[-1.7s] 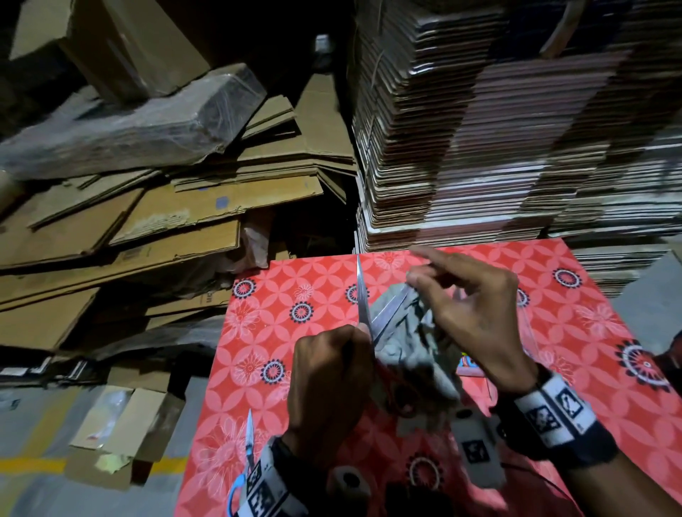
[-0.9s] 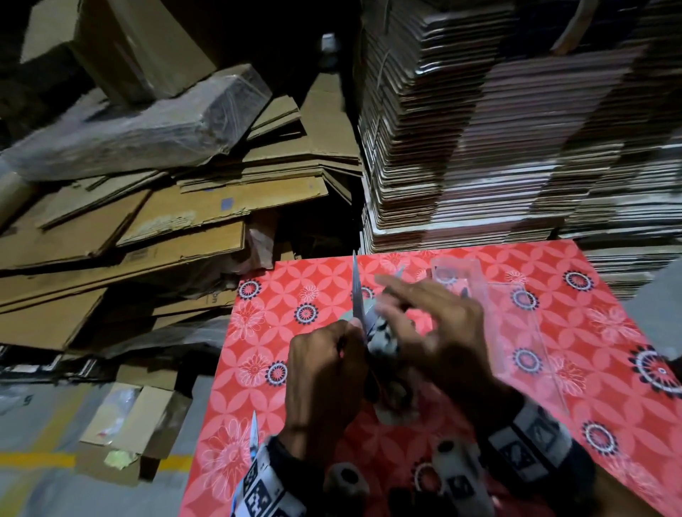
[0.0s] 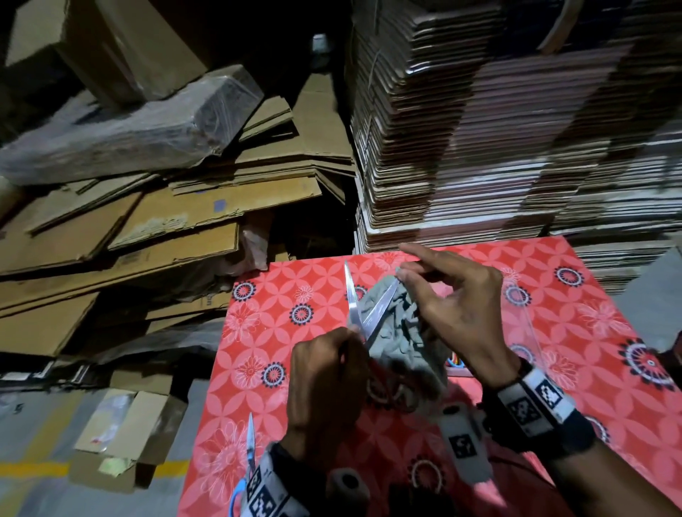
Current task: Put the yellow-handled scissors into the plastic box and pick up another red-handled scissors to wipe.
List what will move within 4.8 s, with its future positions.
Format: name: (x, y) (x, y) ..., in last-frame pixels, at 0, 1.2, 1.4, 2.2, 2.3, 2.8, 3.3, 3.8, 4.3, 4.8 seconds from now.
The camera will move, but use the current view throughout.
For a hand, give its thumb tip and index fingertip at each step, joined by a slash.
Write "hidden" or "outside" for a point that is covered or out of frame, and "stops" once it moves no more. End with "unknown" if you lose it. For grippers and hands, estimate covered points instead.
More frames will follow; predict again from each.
red-handled scissors: (360, 335) (343, 324) (341, 324) (333, 327) (331, 328) (364, 341) (358, 338) (351, 304) (365, 286) (417, 297)
grey-green cloth rag: (405, 341) (397, 352) (398, 343) (405, 377) (409, 374) (396, 340) (408, 322) (394, 378) (322, 389) (322, 389)
left hand: (354, 328)/(356, 363) (359, 318)/(370, 308) (341, 317)/(367, 332) (333, 321)/(346, 355) (328, 321)/(344, 351) (368, 334)/(371, 371) (359, 337)/(355, 367) (349, 303)/(364, 321) (366, 287)/(376, 302) (370, 305)/(367, 298)
right hand: (402, 271)/(406, 241) (402, 301)/(405, 287) (409, 291)/(412, 276) (399, 331)/(396, 327) (409, 324)/(405, 315) (385, 294)/(381, 284) (411, 266)/(413, 254) (394, 320)/(389, 306) (393, 331)/(390, 343) (441, 334)/(441, 350)

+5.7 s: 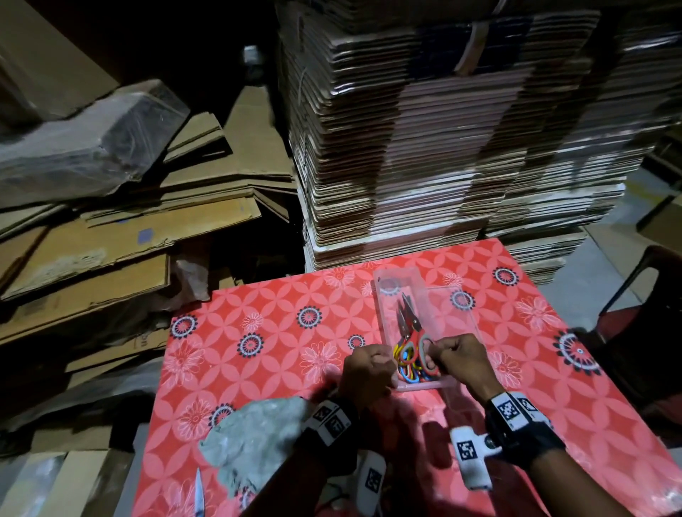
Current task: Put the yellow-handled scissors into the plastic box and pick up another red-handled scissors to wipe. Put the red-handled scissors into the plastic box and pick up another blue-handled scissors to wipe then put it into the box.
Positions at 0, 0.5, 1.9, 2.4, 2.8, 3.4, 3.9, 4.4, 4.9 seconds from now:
red-handled scissors: (416, 339) (407, 343) (393, 354) stops
grey-green cloth rag: (266, 439) (266, 439) (266, 439) (266, 439) (266, 439) (266, 439) (266, 439) (266, 439) (274, 464)
blue-handled scissors: (199, 501) (199, 501) outside (161, 507) outside outside outside outside (86, 505)
left hand: (390, 368)/(397, 368) (342, 355)/(345, 359) outside (205, 485)/(206, 511) (196, 481)/(208, 490) outside outside (158, 461)/(173, 461) (143, 463)/(147, 457)
right hand: (429, 349)/(427, 362) (421, 358)/(427, 367) (232, 483)/(229, 487) (215, 500)/(226, 516) (225, 493)/(231, 502) outside (232, 511)/(233, 509) (199, 483)/(202, 492) (297, 439)/(308, 424)

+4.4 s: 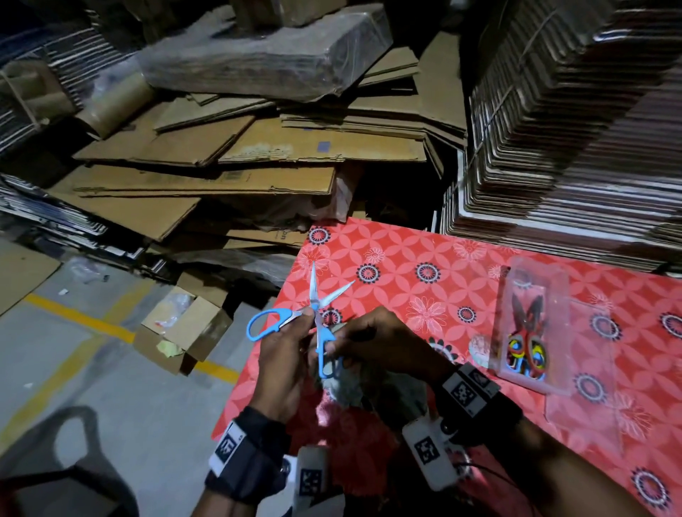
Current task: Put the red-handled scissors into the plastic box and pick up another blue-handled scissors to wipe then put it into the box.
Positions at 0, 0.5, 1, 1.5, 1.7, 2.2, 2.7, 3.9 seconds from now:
grey-green cloth rag: (373, 384) (367, 371) (430, 331) (379, 320) (382, 330) (377, 377) (376, 379) (429, 356)
blue-handled scissors: (314, 306) (299, 303) (328, 295) (357, 281) (360, 285) (374, 290) (383, 285) (335, 261)
left hand: (314, 312)/(325, 317) (299, 310)/(300, 308) (325, 305)/(331, 305) (349, 286)/(347, 277) (353, 290)/(353, 290) (365, 288)/(354, 303) (372, 273)/(371, 289) (321, 244)/(317, 264)
right hand: (333, 344)/(332, 351) (392, 362)/(405, 356) (438, 299)/(438, 302) (403, 296)/(395, 264) (380, 302)/(386, 273) (374, 304)/(390, 313) (382, 297)/(382, 304) (444, 301)/(440, 298)

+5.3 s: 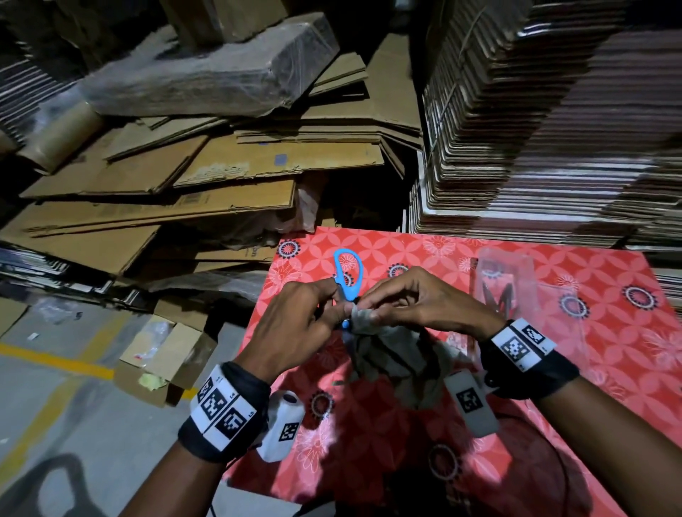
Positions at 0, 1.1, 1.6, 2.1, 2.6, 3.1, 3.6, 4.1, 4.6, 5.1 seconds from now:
grey-green cloth rag: (396, 357) (409, 385) (449, 367) (384, 365) (390, 360) (387, 353) (396, 359) (392, 320) (346, 286) (326, 353)
blue-handled scissors: (348, 309) (353, 325) (293, 317) (317, 299) (323, 321) (331, 325) (326, 295) (319, 272) (321, 272) (328, 296)
left hand: (351, 302)/(342, 315) (354, 317)/(349, 330) (297, 295)/(291, 310) (312, 293)/(316, 305) (318, 319)/(322, 326) (327, 321)/(330, 327) (323, 286)/(326, 290) (321, 267)/(317, 294) (323, 269)/(320, 277) (332, 291)/(324, 300)
right hand: (371, 315)/(361, 304) (364, 339)/(359, 339) (421, 318)/(424, 320) (390, 322)/(396, 336) (416, 329)/(441, 355) (381, 369)/(387, 372) (410, 316)/(412, 315) (427, 280)/(425, 274) (359, 294)/(355, 256) (332, 310)/(352, 260)

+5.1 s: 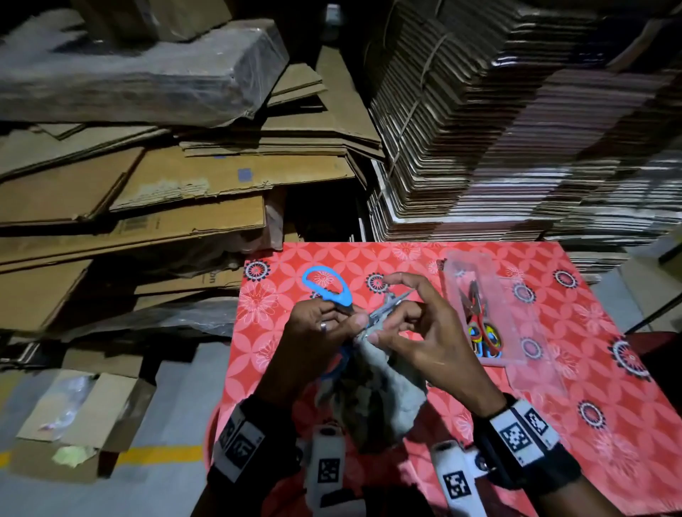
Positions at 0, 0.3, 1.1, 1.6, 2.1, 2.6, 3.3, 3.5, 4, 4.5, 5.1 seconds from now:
grey-green cloth rag: (375, 384) (368, 377) (375, 394) (389, 406) (388, 363) (378, 397) (398, 416) (393, 404) (383, 414) (390, 403) (382, 401)
blue-handled scissors: (360, 322) (353, 320) (355, 336) (255, 291) (339, 315) (360, 323) (361, 338) (364, 330) (364, 340) (370, 338) (358, 330)
left hand: (359, 315)/(360, 327) (347, 306)/(342, 331) (350, 318)/(348, 349) (247, 279)/(256, 298) (329, 299)/(334, 322) (354, 303)/(352, 325) (355, 315)/(360, 344) (358, 309)/(361, 332) (361, 317)/(361, 339) (367, 315)/(365, 332) (352, 307)/(352, 329)
right hand: (369, 336)/(383, 281) (367, 337)/(381, 284) (365, 354)/(376, 289) (409, 374)/(412, 322) (391, 330)/(396, 270) (364, 340)/(393, 265) (384, 371)/(388, 304) (381, 360)/(389, 288) (367, 364)/(374, 288) (373, 357)/(393, 283) (366, 354)/(393, 277)

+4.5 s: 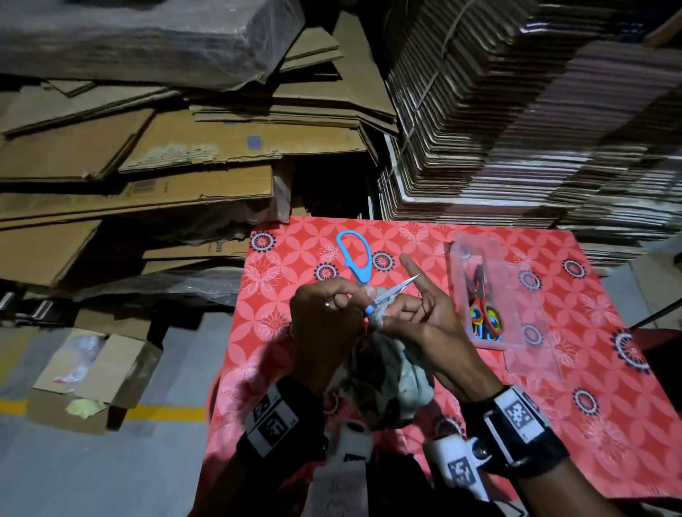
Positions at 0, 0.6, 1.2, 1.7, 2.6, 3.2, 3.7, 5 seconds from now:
grey-green cloth rag: (386, 373) (378, 370) (384, 376) (388, 351) (413, 329) (387, 327) (397, 311) (402, 329)
blue-handled scissors: (370, 308) (359, 300) (363, 307) (376, 300) (334, 272) (365, 272) (374, 286) (387, 298)
left hand: (368, 286)/(366, 302) (354, 277)/(352, 299) (359, 285)/(363, 305) (376, 279)/(370, 303) (322, 255)/(334, 280) (358, 262)/(367, 277) (364, 270)/(354, 310) (378, 278)/(367, 319)
right hand: (372, 328)/(397, 258) (365, 324)/(398, 251) (373, 345)/(396, 266) (373, 322)/(412, 237) (428, 291)/(439, 269) (385, 279)/(378, 263) (389, 287)/(379, 274) (407, 279)/(408, 267)

